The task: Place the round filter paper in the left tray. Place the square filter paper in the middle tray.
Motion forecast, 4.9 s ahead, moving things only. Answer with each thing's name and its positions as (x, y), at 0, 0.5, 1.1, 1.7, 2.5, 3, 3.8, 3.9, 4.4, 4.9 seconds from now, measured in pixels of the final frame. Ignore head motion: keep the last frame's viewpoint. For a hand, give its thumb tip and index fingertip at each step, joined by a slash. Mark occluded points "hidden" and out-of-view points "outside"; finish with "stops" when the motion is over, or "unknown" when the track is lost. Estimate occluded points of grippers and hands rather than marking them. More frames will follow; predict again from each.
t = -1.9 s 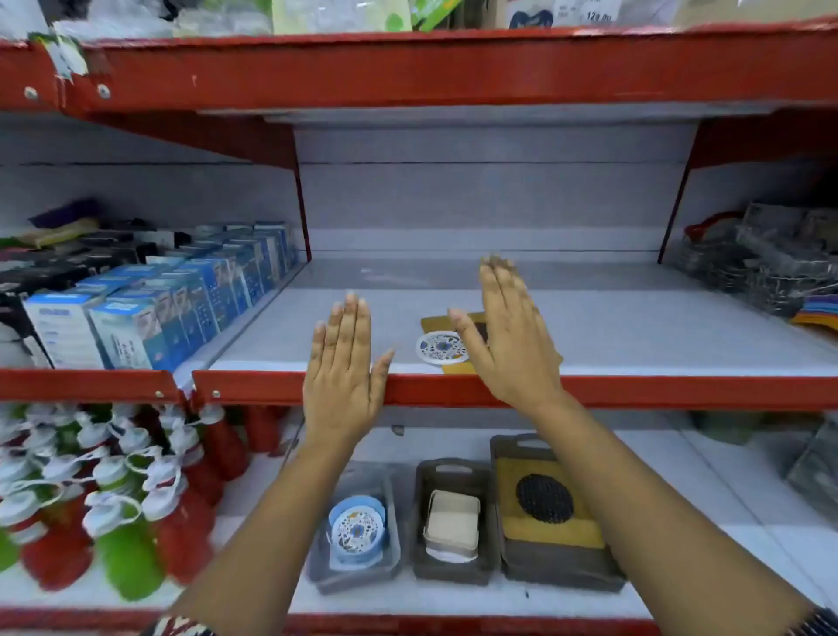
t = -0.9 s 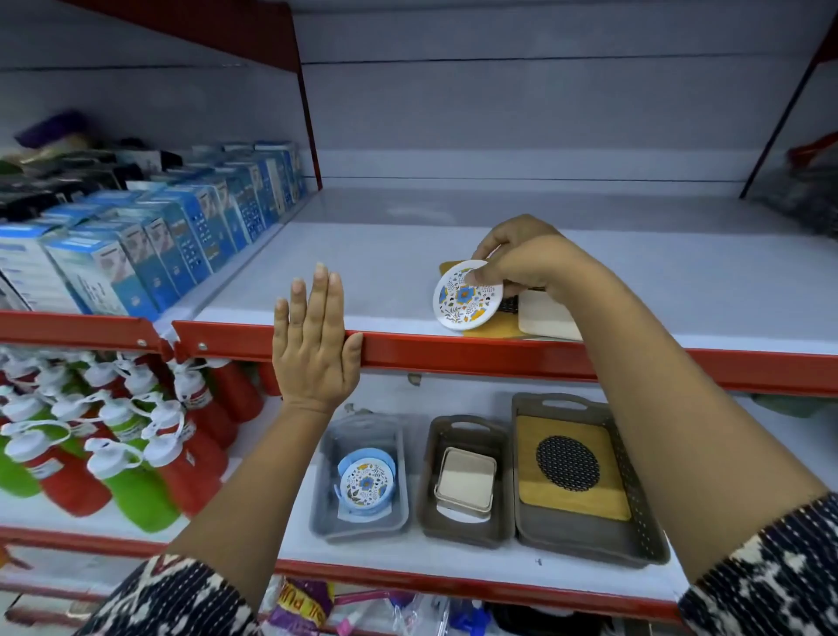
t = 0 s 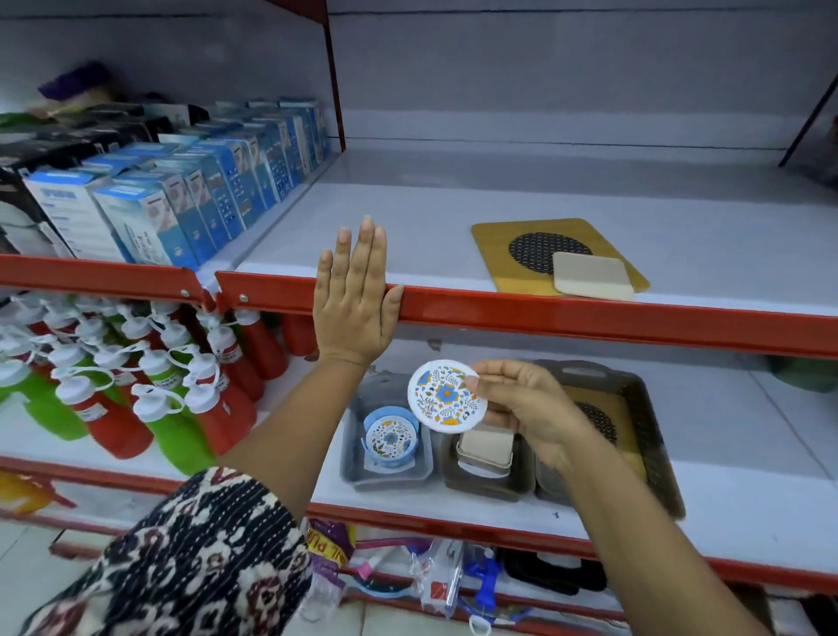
round white patterned filter paper: (446, 396) (393, 433) stops
square beige filter paper: (592, 275) (592, 275) (592, 275) (592, 275) (601, 277) (617, 257) (496, 416) (492, 429) (485, 424) (483, 433)
right hand: (463, 387)/(461, 377) (405, 437)/(408, 427) (411, 443)/(409, 445) (478, 381)/(499, 309) (558, 285)/(570, 257) (615, 219)/(605, 212) (525, 431)/(523, 425) (510, 447)/(511, 443) (497, 443)/(499, 441) (490, 447)/(495, 442)

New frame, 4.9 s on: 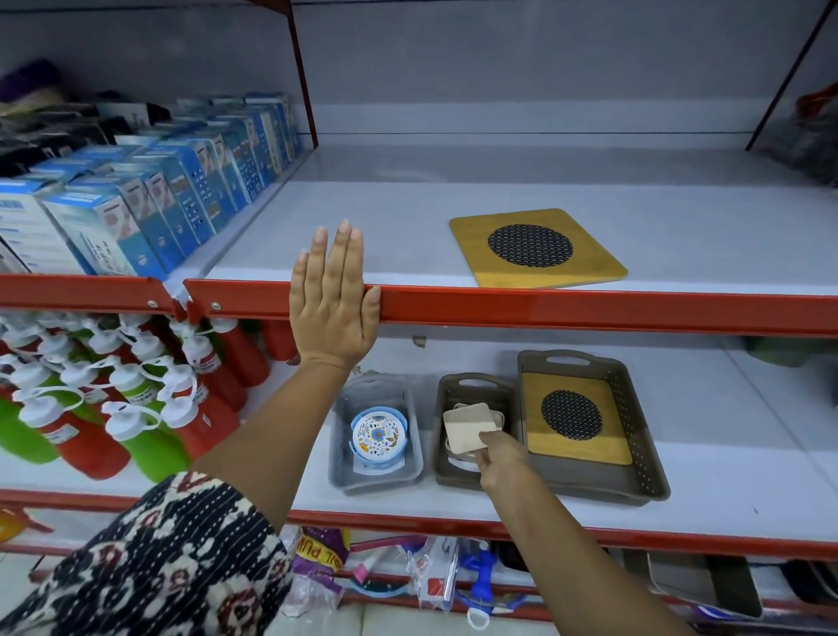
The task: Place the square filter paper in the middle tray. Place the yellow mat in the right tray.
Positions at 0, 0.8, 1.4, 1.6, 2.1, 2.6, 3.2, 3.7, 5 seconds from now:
yellow mat with black mesh circle: (532, 247) (532, 247) (537, 240) (539, 240) (528, 218) (547, 335) (537, 437) (578, 410) (579, 421)
left hand: (368, 281)/(345, 227) (367, 274)/(345, 224) (450, 181)/(471, 223) (470, 184)/(485, 231) (469, 242)/(458, 209) (458, 386)/(465, 342) (469, 475)/(474, 438) (547, 438)/(549, 430) (539, 422)/(561, 431)
right hand: (478, 442)/(482, 437) (495, 337)/(526, 271) (581, 216)/(611, 250) (587, 221)/(617, 255) (602, 233)/(595, 237) (654, 405)/(648, 314) (615, 507)/(606, 433) (645, 441)/(633, 429) (622, 440)/(611, 428)

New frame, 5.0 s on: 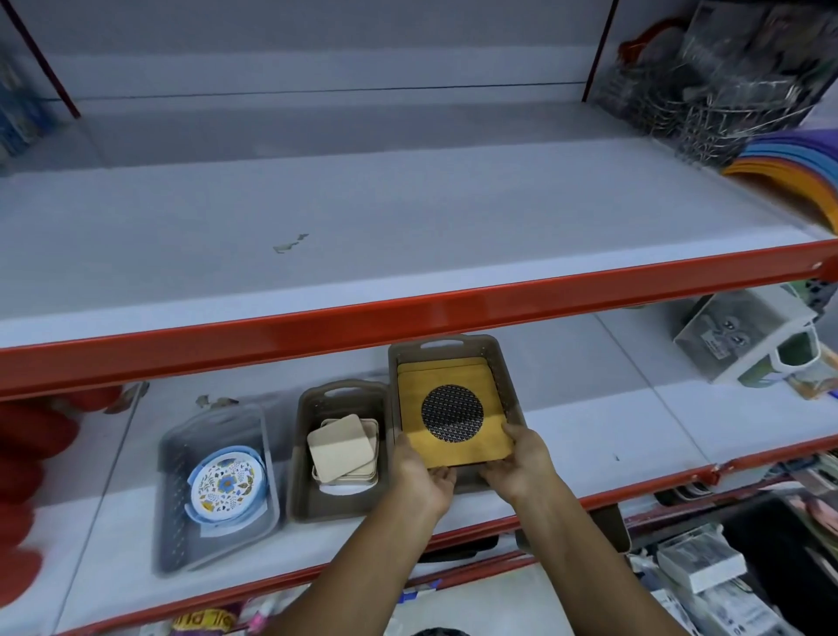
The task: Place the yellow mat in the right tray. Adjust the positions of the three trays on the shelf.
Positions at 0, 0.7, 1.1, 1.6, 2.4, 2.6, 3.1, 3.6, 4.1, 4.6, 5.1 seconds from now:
small light gray tray: (216, 489) (216, 489) (216, 489) (216, 489) (216, 489) (216, 489) (216, 489) (216, 489) (209, 481) (211, 481) (202, 477)
left hand: (409, 428)/(435, 429) (405, 420)/(430, 442) (401, 425)/(427, 450) (298, 431)/(327, 434) (281, 433)/(334, 444) (282, 420)/(340, 437) (284, 414)/(347, 435) (267, 420)/(319, 439) (140, 483)/(199, 476) (133, 480)/(199, 480) (208, 498)/(231, 493)
right hand: (494, 427)/(483, 415) (497, 431)/(491, 438) (498, 429)/(493, 443) (408, 412)/(390, 429) (380, 408)/(358, 444) (371, 396)/(361, 447) (382, 413)/(367, 452) (368, 417)/(361, 447) (236, 452)/(228, 481) (233, 452)/(220, 479) (278, 478)/(275, 478)

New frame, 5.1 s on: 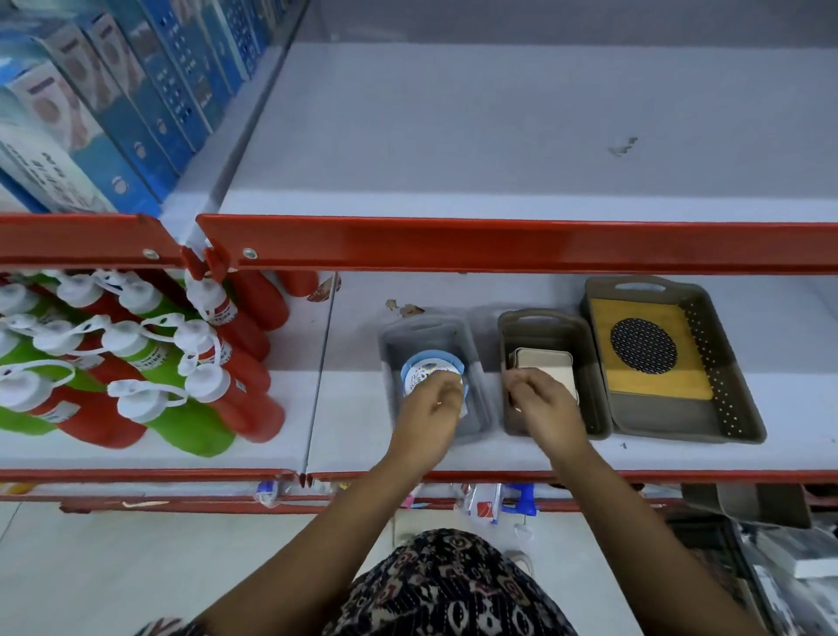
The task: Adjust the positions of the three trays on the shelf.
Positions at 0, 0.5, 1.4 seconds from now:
small light gray tray: (432, 372) (439, 397) (444, 407)
small dark brown tray: (553, 374) (549, 395) (562, 415)
large brown perforated tray: (666, 359) (666, 359) (669, 378)
left hand: (460, 392)/(471, 392) (481, 468)/(488, 455) (492, 486)/(515, 445)
right hand: (516, 388)/(504, 387) (524, 451)/(506, 448) (628, 449)/(624, 467)

